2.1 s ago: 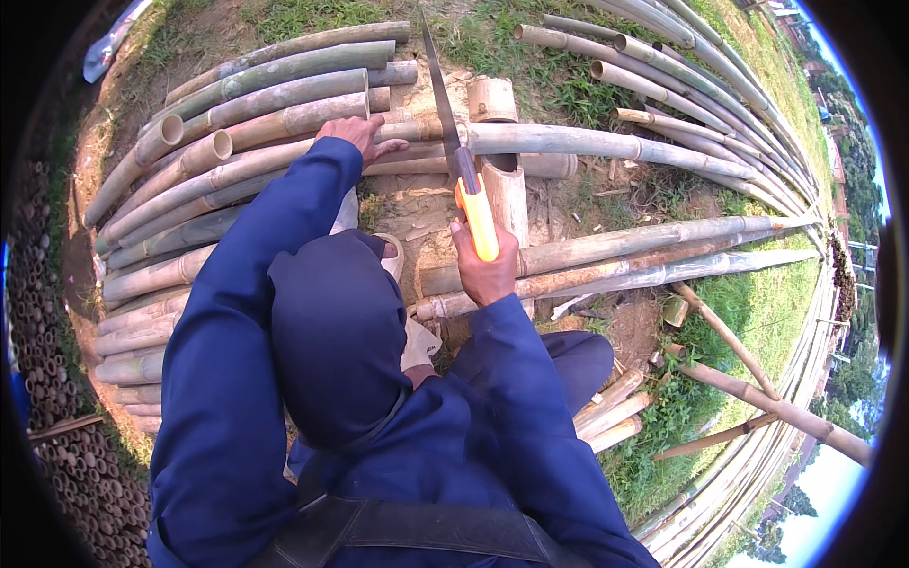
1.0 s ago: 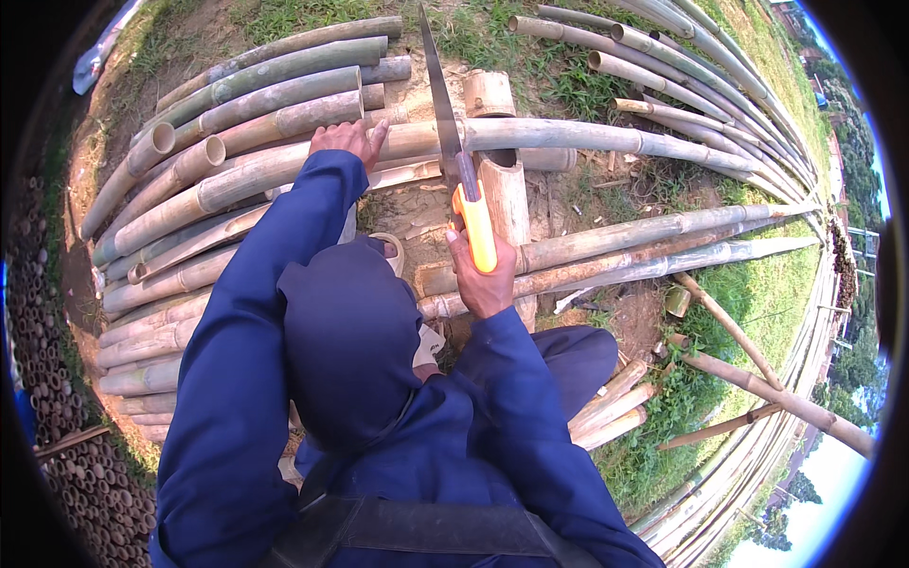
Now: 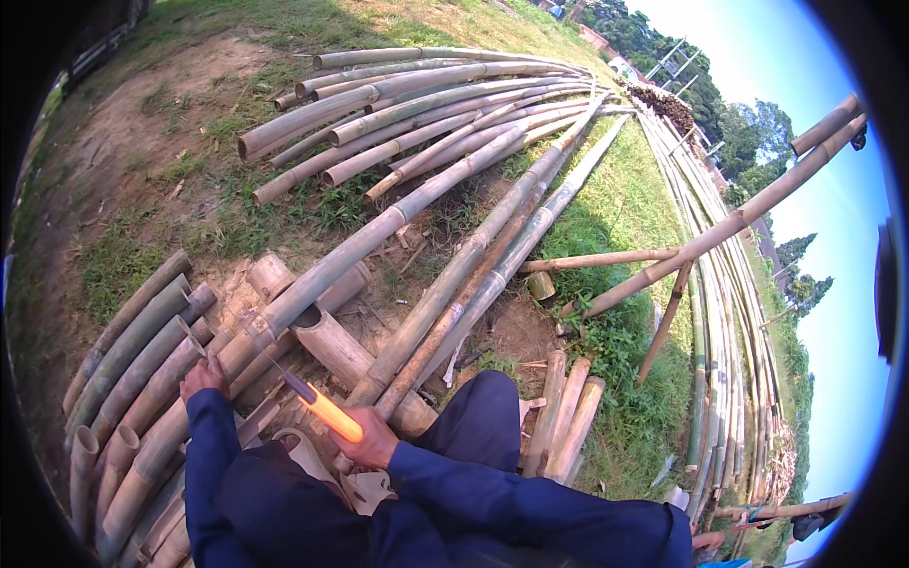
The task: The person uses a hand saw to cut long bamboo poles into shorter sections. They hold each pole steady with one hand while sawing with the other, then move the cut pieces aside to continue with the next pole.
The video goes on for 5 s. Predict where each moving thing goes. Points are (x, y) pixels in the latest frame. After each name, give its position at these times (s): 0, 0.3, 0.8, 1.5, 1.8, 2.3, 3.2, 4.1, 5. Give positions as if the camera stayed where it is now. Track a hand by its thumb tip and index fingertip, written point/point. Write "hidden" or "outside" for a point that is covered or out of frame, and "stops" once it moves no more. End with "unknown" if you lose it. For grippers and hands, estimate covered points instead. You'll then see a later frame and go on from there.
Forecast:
hand saw with orange handle: (295, 383) (313, 400) (290, 370) (338, 422) (276, 359) (261, 341) (326, 415) (319, 396) (269, 339)
long gray-green bamboo pole: (372, 234) (372, 238) (349, 252) (364, 235) (382, 234) (391, 230) (390, 222) (343, 257) (354, 255)
thick tan bamboo section: (163, 437) (167, 438) (154, 448) (152, 452) (161, 439) stops
right hand: (328, 428)/(331, 422) (345, 453)/(342, 440) (329, 429)/(332, 424) (377, 472)/(373, 460) (307, 414)/(315, 410) (292, 399)/(300, 396) (360, 462)/(358, 456) (362, 452)/(361, 441) (303, 397)/(313, 400)

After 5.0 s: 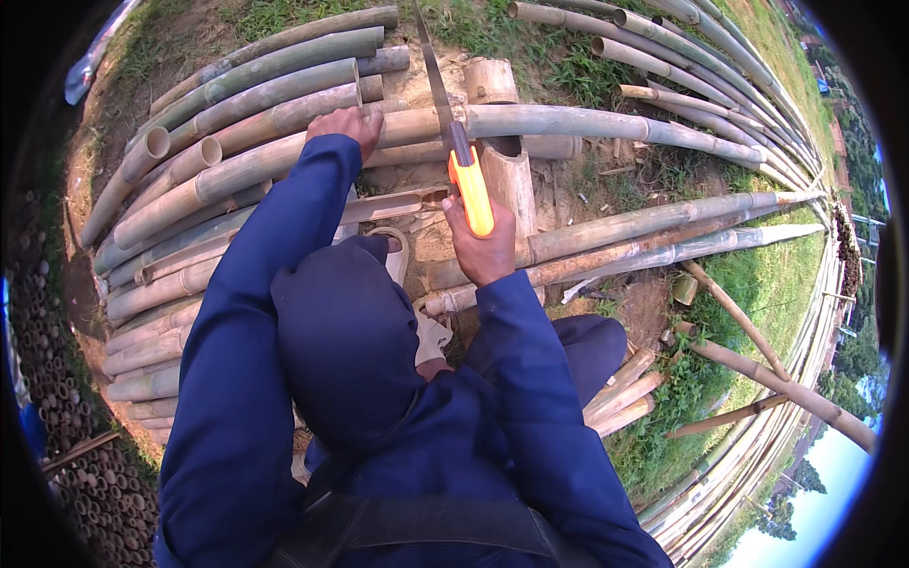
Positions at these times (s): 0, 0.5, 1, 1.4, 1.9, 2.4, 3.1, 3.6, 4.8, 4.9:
hand saw with orange handle: (453, 135) (457, 144) (454, 146) (474, 250) (474, 250) (462, 254) (481, 241) (476, 252) (472, 235) (462, 144)
left hand: (379, 111)/(355, 127) (378, 107)/(354, 124) (376, 111)/(354, 124) (375, 111)/(351, 121) (367, 104)/(346, 112) (358, 112)/(339, 119) (373, 110)/(353, 124) (376, 105)/(352, 122) (375, 109)/(350, 125) (379, 102)/(353, 117)
right hand: (448, 215)/(454, 224) (451, 227)/(457, 230) (450, 237)/(456, 246) (476, 335)/(481, 320) (479, 329)/(483, 314) (469, 331)/(472, 317) (484, 323)/(484, 317) (474, 328)/(478, 318) (470, 304)/(475, 296) (453, 230)/(460, 237)

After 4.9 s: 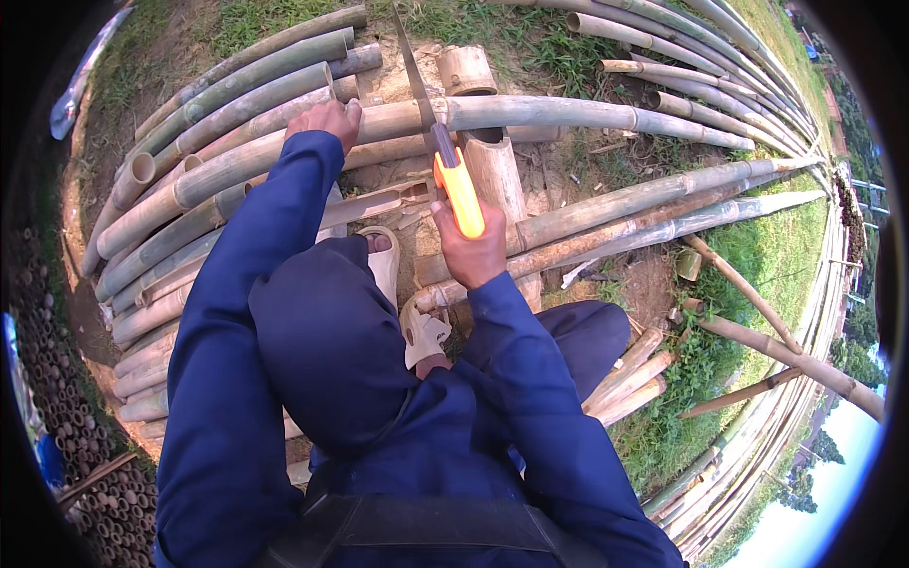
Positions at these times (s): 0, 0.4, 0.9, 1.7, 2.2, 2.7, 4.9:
hand saw with orange handle: (436, 135) (466, 274) (459, 284) (423, 128) (442, 181) (450, 235) (433, 140)
long gray-green bamboo pole: (585, 112) (571, 109) (570, 105) (592, 116) (590, 111) (569, 105) (565, 111)
right hand: (436, 223)/(444, 229) (467, 349)/(471, 329) (463, 353)/(467, 330) (411, 197)/(424, 202) (445, 254)/(452, 249) (457, 311)/(461, 301) (432, 208)/(438, 219)

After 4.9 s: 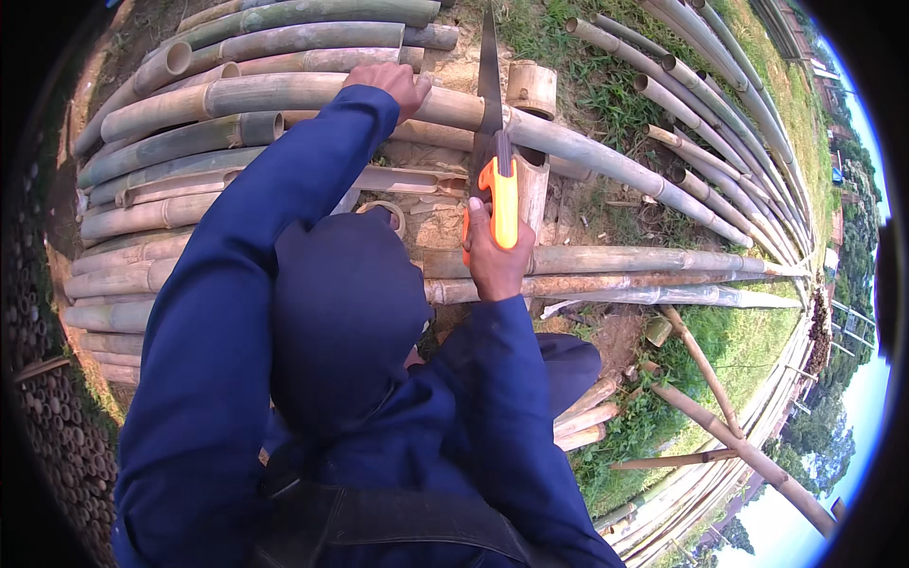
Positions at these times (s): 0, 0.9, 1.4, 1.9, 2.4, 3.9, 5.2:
hand saw with orange handle: (496, 142) (491, 206) (480, 272) (478, 271) (482, 273) (502, 129) (481, 241)
right hand: (470, 205)/(470, 217) (464, 283)/(467, 286) (459, 346)/(468, 328) (457, 344)/(467, 324) (460, 356)/(469, 340) (474, 191)/(474, 204) (459, 322)/(461, 318)

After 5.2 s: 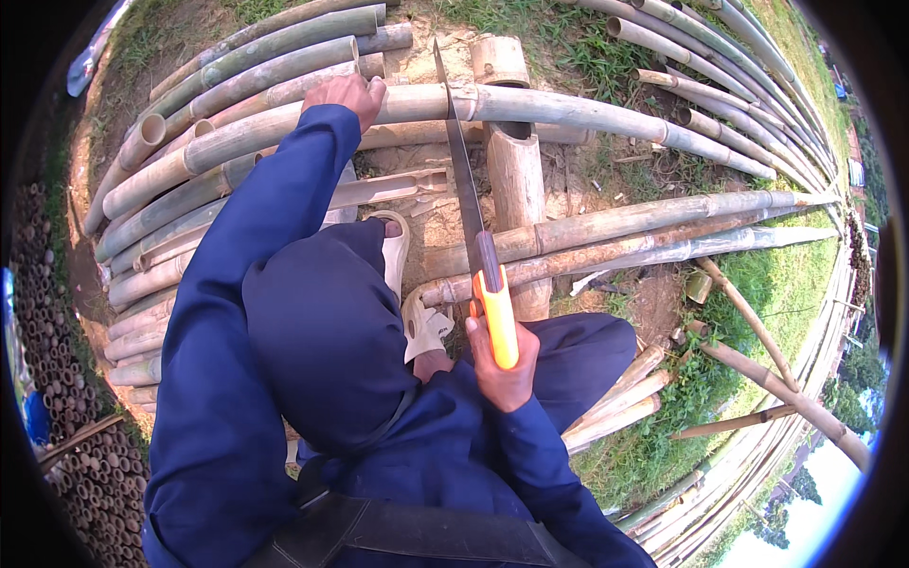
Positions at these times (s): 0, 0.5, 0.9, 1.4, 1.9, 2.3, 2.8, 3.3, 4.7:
hand saw with orange handle: (477, 234) (469, 183) (468, 93) (473, 105) (469, 131) (491, 270) (489, 259) (477, 233) (580, 238)
long gray-green bamboo pole: (614, 119) (615, 119) (631, 127) (627, 129) (621, 123) (611, 120) (617, 119) (616, 120) (633, 123)
thick tan bamboo section: (236, 139) (229, 141) (242, 135) (223, 142) (236, 140) (236, 142) (234, 146) (235, 144) (384, 173)
left hand: (377, 80)/(352, 98) (379, 80)/(355, 95) (393, 78)/(367, 90) (394, 80)/(372, 99) (385, 81)/(364, 94) (379, 84)/(355, 100) (380, 83)/(357, 96) (373, 87)/(352, 98) (220, 191)/(206, 166)
right hand: (470, 322)/(472, 318) (459, 268)/(466, 270) (452, 152)/(458, 169) (468, 166)/(471, 181) (463, 208)/(468, 219) (485, 365)/(492, 345) (483, 351)/(484, 345) (472, 318)/(474, 315) (591, 340)/(591, 343)

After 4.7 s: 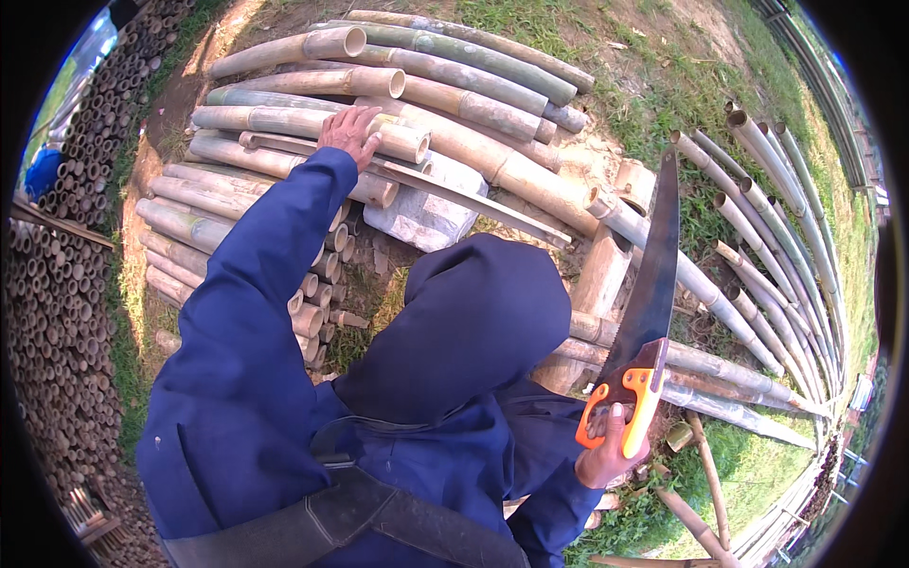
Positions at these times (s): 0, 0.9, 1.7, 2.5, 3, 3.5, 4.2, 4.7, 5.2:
hand saw with orange handle: (642, 329) (698, 468) (659, 526) (650, 512) (655, 509) (657, 514) (634, 496) (627, 502) (635, 495)
thin split bamboo measuring stick: (405, 175) (451, 89) (550, 245) (571, 283) stops
left hand: (375, 135)/(377, 108) (433, 111)/(440, 73) (524, 218)/(523, 196) (542, 281)/(544, 259) (538, 287)/(538, 254) (527, 266)/(520, 239) (618, 237)/(636, 204) (627, 194)/(617, 164) (596, 167)/(552, 176)
right hand: (617, 406)/(615, 409) (650, 505)/(644, 508) (619, 532)/(614, 534) (620, 516)/(616, 518) (628, 512)/(625, 513) (632, 518)/(630, 519) (608, 515)/(607, 517) (598, 521)/(596, 521) (608, 520)/(607, 521)

